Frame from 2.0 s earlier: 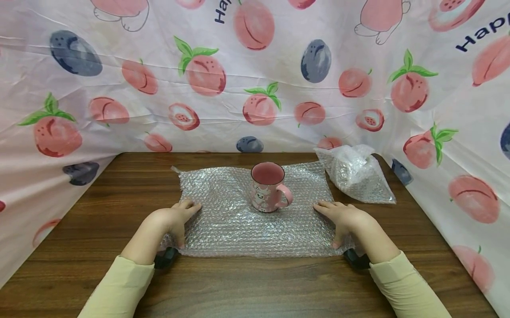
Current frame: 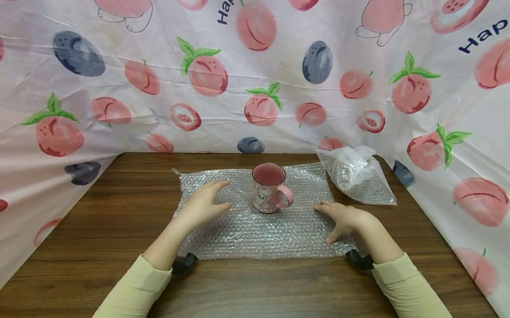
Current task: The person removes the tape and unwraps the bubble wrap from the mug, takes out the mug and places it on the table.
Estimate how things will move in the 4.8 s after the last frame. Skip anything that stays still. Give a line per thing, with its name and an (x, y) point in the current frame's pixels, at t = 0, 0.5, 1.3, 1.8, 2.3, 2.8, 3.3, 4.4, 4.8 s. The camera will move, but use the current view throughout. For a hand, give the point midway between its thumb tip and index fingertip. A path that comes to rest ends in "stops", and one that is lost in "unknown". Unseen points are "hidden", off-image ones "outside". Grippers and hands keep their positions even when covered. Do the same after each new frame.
left hand: (222, 192) (234, 192) (267, 200) (275, 200) (278, 199) (278, 200) (278, 201) (260, 194) (256, 191)

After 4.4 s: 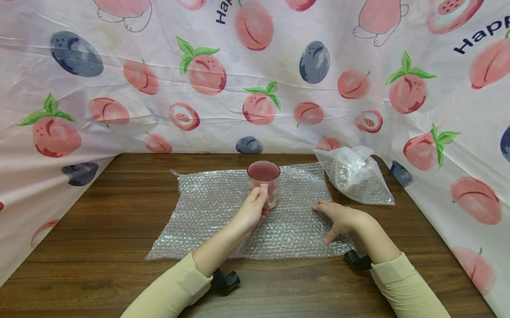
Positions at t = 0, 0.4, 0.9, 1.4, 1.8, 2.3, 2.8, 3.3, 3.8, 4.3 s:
pink patterned mug: (265, 184) (265, 184) (265, 182) (251, 170) (240, 162) (235, 159) (228, 156) (223, 153) (214, 151) (200, 149)
left hand: (258, 195) (254, 191) (253, 188) (240, 175) (228, 169) (219, 167) (212, 164) (204, 161) (194, 158) (180, 155)

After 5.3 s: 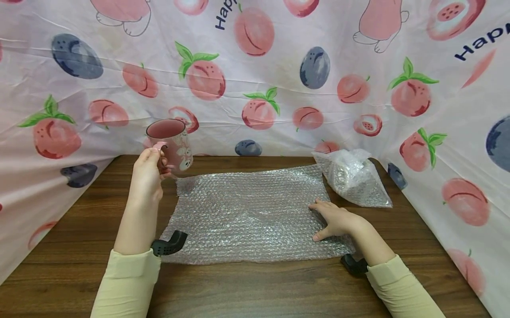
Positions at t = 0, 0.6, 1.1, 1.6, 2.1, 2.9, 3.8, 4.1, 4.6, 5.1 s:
pink patterned mug: (170, 145) (156, 145) (148, 148) (144, 152) (139, 158) (139, 164) stops
left hand: (153, 151) (141, 152) (136, 155) (134, 158) (130, 163) (130, 169) (130, 168) (128, 170) (122, 167) (126, 158)

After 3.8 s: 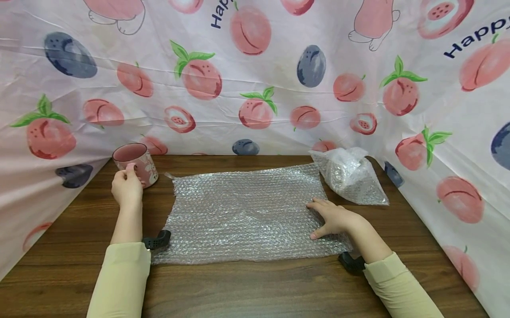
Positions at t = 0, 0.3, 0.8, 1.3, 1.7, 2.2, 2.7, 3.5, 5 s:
left hand: (126, 169) (124, 170) (118, 168) (122, 159) (148, 152) (180, 152) (219, 152) (268, 155) (320, 171)

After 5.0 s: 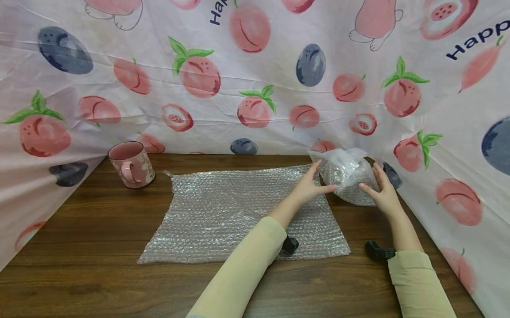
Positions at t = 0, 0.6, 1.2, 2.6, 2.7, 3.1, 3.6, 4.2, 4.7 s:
bubble-wrapped bundle: (347, 175) (347, 175) (347, 175) (351, 165) (351, 164) (347, 163) (339, 163) (328, 164) (309, 166)
left hand: (319, 172) (328, 175) (330, 175) (333, 168) (333, 167) (327, 165) (319, 165) (305, 166) (286, 168)
right hand: (358, 174) (357, 175) (355, 175) (358, 168) (358, 167) (353, 165) (344, 165) (332, 167) (312, 167)

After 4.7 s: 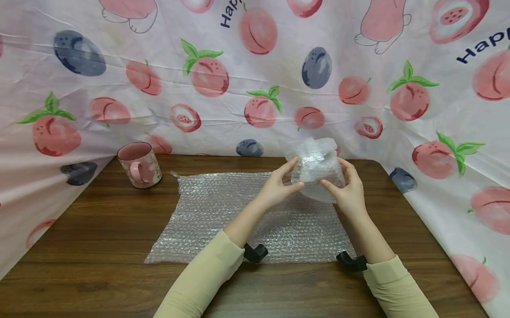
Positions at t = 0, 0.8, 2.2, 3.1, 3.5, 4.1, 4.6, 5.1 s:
bubble-wrapped bundle: (316, 167) (291, 168) (276, 175) (273, 177) (272, 177) (270, 177) stops
left hand: (292, 169) (268, 171) (255, 177) (251, 180) (250, 180) stops
right hand: (319, 170) (294, 171) (280, 178) (277, 178) (277, 175) (266, 178) (261, 181) (259, 182)

